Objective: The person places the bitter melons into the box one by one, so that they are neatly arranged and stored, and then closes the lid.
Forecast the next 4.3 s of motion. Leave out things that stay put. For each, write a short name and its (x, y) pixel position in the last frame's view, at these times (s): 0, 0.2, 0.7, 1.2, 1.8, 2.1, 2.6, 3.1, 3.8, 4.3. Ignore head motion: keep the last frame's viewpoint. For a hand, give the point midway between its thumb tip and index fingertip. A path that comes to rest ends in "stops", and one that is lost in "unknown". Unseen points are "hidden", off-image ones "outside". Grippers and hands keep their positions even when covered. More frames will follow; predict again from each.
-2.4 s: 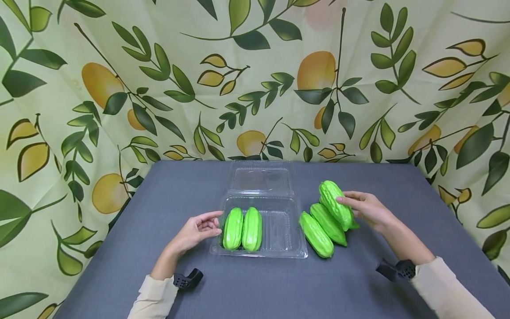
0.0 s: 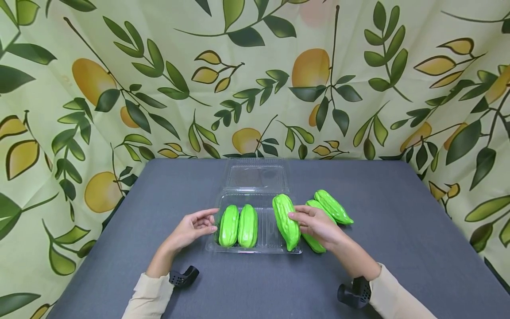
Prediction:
green bitter melon: (286, 222) (284, 221) (276, 221) (271, 220) stops
right hand: (293, 212) (291, 212) (283, 214) (276, 212) (273, 213) (272, 213) (269, 216) (271, 219) (278, 216) (291, 210)

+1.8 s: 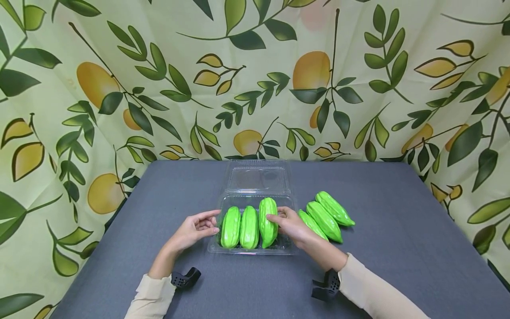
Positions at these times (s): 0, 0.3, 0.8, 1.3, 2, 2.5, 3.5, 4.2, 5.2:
right hand: (274, 214) (273, 215) (270, 217) (273, 220) (280, 217) (292, 212) (318, 199) (330, 192) (331, 195)

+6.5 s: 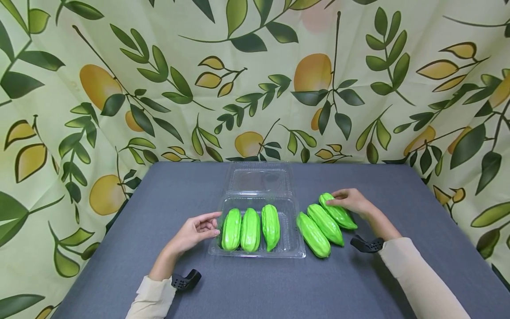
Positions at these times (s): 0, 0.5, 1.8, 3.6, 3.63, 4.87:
green bitter melon: (338, 211) (339, 208) (332, 208) (308, 219) (308, 219) (294, 220)
right hand: (333, 201) (335, 196) (333, 192) (309, 203) (309, 203) (297, 204)

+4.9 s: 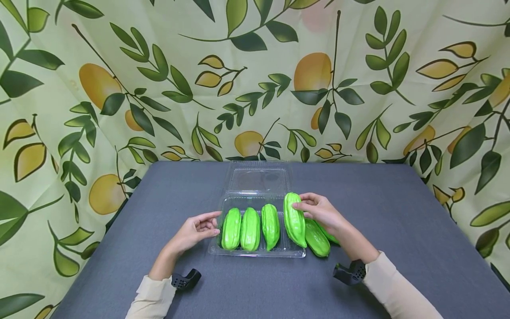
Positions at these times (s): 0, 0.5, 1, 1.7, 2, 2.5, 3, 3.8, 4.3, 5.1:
green bitter melon: (294, 220) (290, 220) (287, 220) (285, 222) (284, 222) (286, 223) stops
right hand: (297, 203) (293, 205) (291, 205) (286, 204) (287, 205) (287, 207) (288, 216) (303, 211) (319, 210) (332, 213)

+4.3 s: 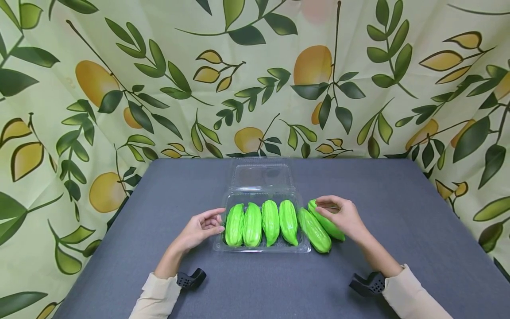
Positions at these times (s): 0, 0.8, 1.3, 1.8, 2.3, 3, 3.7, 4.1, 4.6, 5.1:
green bitter melon: (326, 221) (326, 221) (326, 221) (326, 220) (326, 219) (328, 215) (326, 210) (321, 209) (312, 210) (301, 213)
right hand: (319, 206) (333, 209) (332, 214) (331, 216) (331, 216) (334, 210) (333, 203) (329, 203) (321, 204) (311, 206)

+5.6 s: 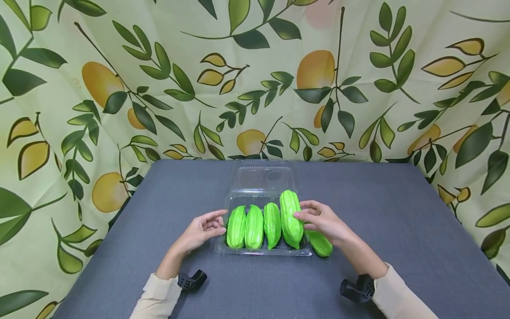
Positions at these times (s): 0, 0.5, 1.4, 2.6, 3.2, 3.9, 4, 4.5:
green bitter melon: (291, 219) (278, 218) (262, 222) (248, 221) (244, 221) stops
right hand: (299, 210) (285, 211) (269, 215) (251, 214) (250, 211) (253, 210) (253, 209) (258, 213)

